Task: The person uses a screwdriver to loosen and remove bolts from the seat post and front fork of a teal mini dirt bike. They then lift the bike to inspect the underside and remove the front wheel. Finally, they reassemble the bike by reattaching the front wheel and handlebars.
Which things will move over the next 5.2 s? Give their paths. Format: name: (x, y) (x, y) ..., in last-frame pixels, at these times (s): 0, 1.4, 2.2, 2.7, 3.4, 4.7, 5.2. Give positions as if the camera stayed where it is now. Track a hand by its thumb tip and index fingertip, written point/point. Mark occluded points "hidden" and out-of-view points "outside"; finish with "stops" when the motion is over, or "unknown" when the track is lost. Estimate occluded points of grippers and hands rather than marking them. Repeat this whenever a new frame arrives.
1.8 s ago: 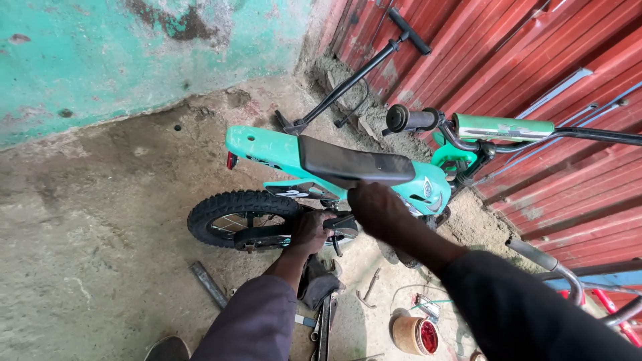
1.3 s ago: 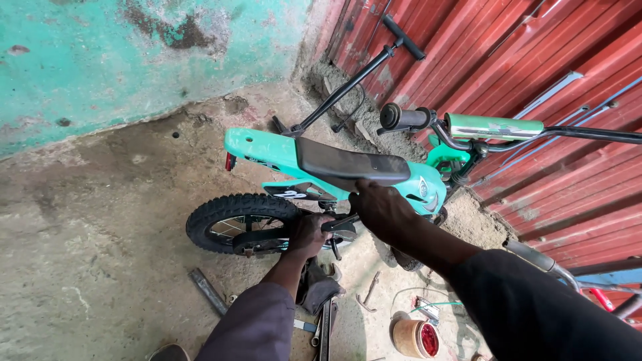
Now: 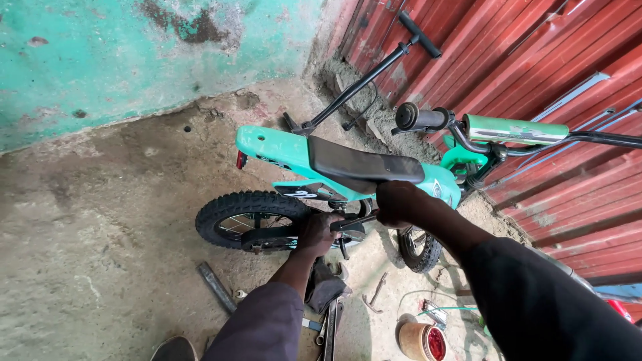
teal mini dirt bike: (353, 188) (351, 187) (353, 184) (350, 182) (351, 186) (348, 180) (343, 172)
long red-handled screwdriver: (369, 218) (365, 217) (361, 212) (359, 214) (375, 215) (362, 212) (348, 217)
right hand: (382, 215)/(386, 209) (376, 208)/(383, 207) (369, 200)/(378, 206) (368, 203)/(377, 211) (387, 205)/(394, 202) (366, 203)/(376, 208) (336, 194)/(353, 204)

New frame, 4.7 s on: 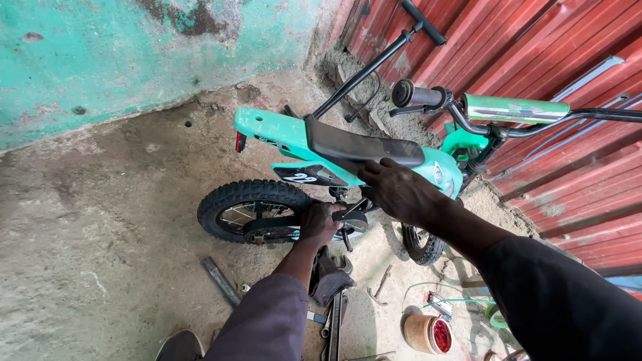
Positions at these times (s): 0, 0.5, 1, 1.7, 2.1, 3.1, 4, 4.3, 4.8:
long red-handled screwdriver: (362, 202) (347, 207) (357, 204) (359, 202) (364, 200) (354, 204) (361, 201) (371, 204) (395, 278)
right hand: (366, 192)/(376, 197) (335, 184)/(353, 194) (363, 193)/(370, 199) (370, 186)/(368, 179) (372, 192)/(377, 193) (355, 195)/(367, 198) (366, 189)/(372, 190) (383, 204)/(384, 189) (397, 280)/(400, 277)

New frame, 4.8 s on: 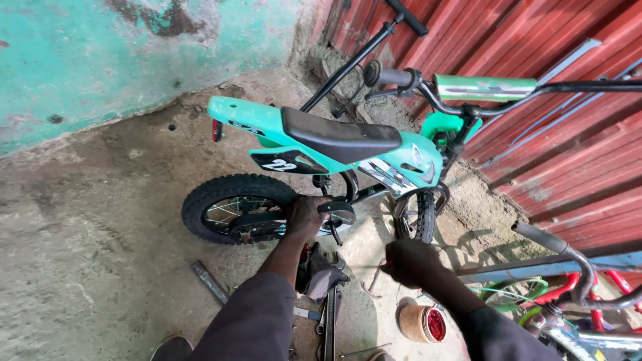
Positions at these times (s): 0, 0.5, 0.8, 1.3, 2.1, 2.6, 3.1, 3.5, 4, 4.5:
long red-handled screwdriver: (381, 266) (346, 272) (311, 287) (311, 287) (293, 289) (394, 261) (410, 258) (403, 257) (395, 255) (394, 256)
left hand: (327, 212)/(330, 201) (323, 216)/(329, 200) (326, 211)/(329, 199) (337, 216)/(329, 212) (330, 172)/(328, 129) (324, 174)/(326, 132) (330, 175)/(329, 130) stops
right hand: (386, 268)/(390, 265) (354, 276)/(354, 271) (353, 244)/(356, 227) (419, 171)/(390, 192) (300, 303)/(297, 288) (367, 262)/(366, 252) (373, 263)/(372, 245) (366, 264)/(368, 246) (361, 262)/(361, 247) (356, 264)/(357, 248)

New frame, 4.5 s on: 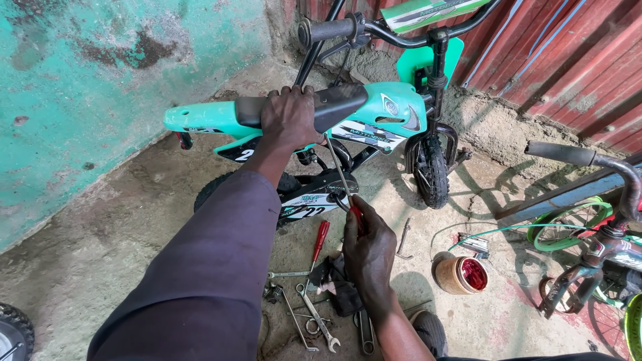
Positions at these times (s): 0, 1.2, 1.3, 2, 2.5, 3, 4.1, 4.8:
long red-handled screwdriver: (346, 187) (339, 184) (338, 185) (330, 185) (329, 179) (347, 175) (415, 182) (358, 202)
left hand: (320, 140)/(304, 95) (319, 138)/(303, 95) (318, 138)/(304, 95) (319, 142)/(305, 97) (317, 138)/(305, 97) (316, 136)/(305, 95) (320, 137)/(300, 93) (302, 135)/(291, 105)
right hand: (350, 214)/(349, 198) (344, 214)/(347, 196) (343, 215)/(347, 197) (327, 218)/(333, 202) (329, 213)/(334, 200) (357, 201)/(351, 193) (414, 204)/(412, 198) (372, 218)/(365, 212)

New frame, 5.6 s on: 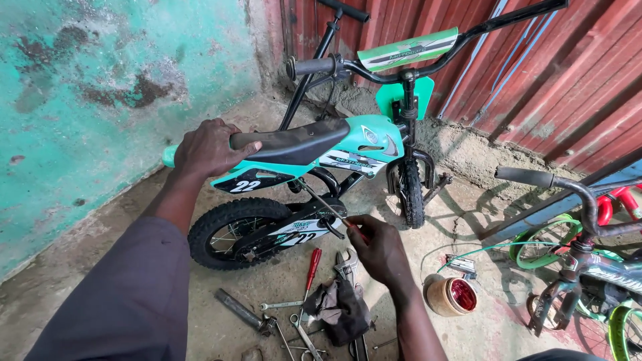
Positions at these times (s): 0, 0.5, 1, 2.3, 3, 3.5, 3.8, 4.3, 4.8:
teal mini dirt bike: (311, 165) (307, 160) (312, 160) (318, 167) (320, 167) (319, 171) (309, 157) (302, 110) (311, 125)
long red-handled screwdriver: (336, 214) (349, 182) (381, 149) (431, 137) (426, 147) (412, 154) (407, 151) (418, 36) (296, 38)
left hand: (255, 143)/(238, 136) (252, 137)/(233, 129) (262, 144)/(239, 132) (315, 159)/(293, 135) (319, 163)/(295, 135) (315, 165)/(295, 138) (301, 154)/(279, 134) (263, 119)/(237, 99) (251, 124)/(275, 118)
right hand: (350, 231)/(346, 222) (353, 207)/(347, 205) (360, 169)/(364, 174) (407, 149)/(409, 149) (408, 152)/(405, 153) (400, 151)/(388, 157) (392, 135)/(385, 144) (381, 44)/(374, 62) (279, 73)/(297, 60)

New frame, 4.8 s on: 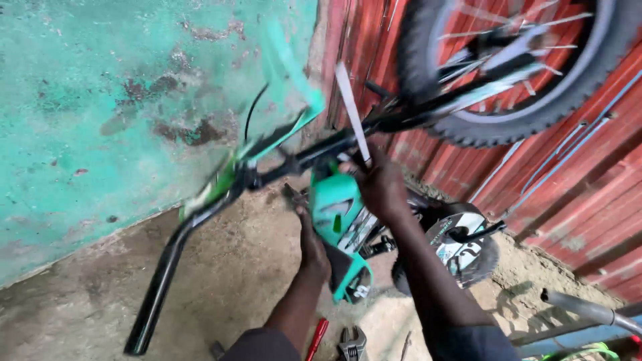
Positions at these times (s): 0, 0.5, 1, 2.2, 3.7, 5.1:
teal mini dirt bike: (356, 211) (354, 236) (313, 265) (283, 280) (267, 278) (325, 259)
long red-handled screwdriver: (359, 135) (287, 199) (233, 249) (204, 278) (319, 192) (393, 204)
left hand: (300, 199)/(319, 194) (295, 229)/(319, 240) (257, 266)/(270, 278) (143, 306)/(148, 307) (132, 241)/(143, 245) (250, 209)/(234, 210)
right hand: (338, 162)/(355, 152) (283, 221)/(301, 210) (243, 265)/(257, 255) (223, 290)/(231, 280) (324, 206)/(328, 209) (392, 240)/(400, 231)

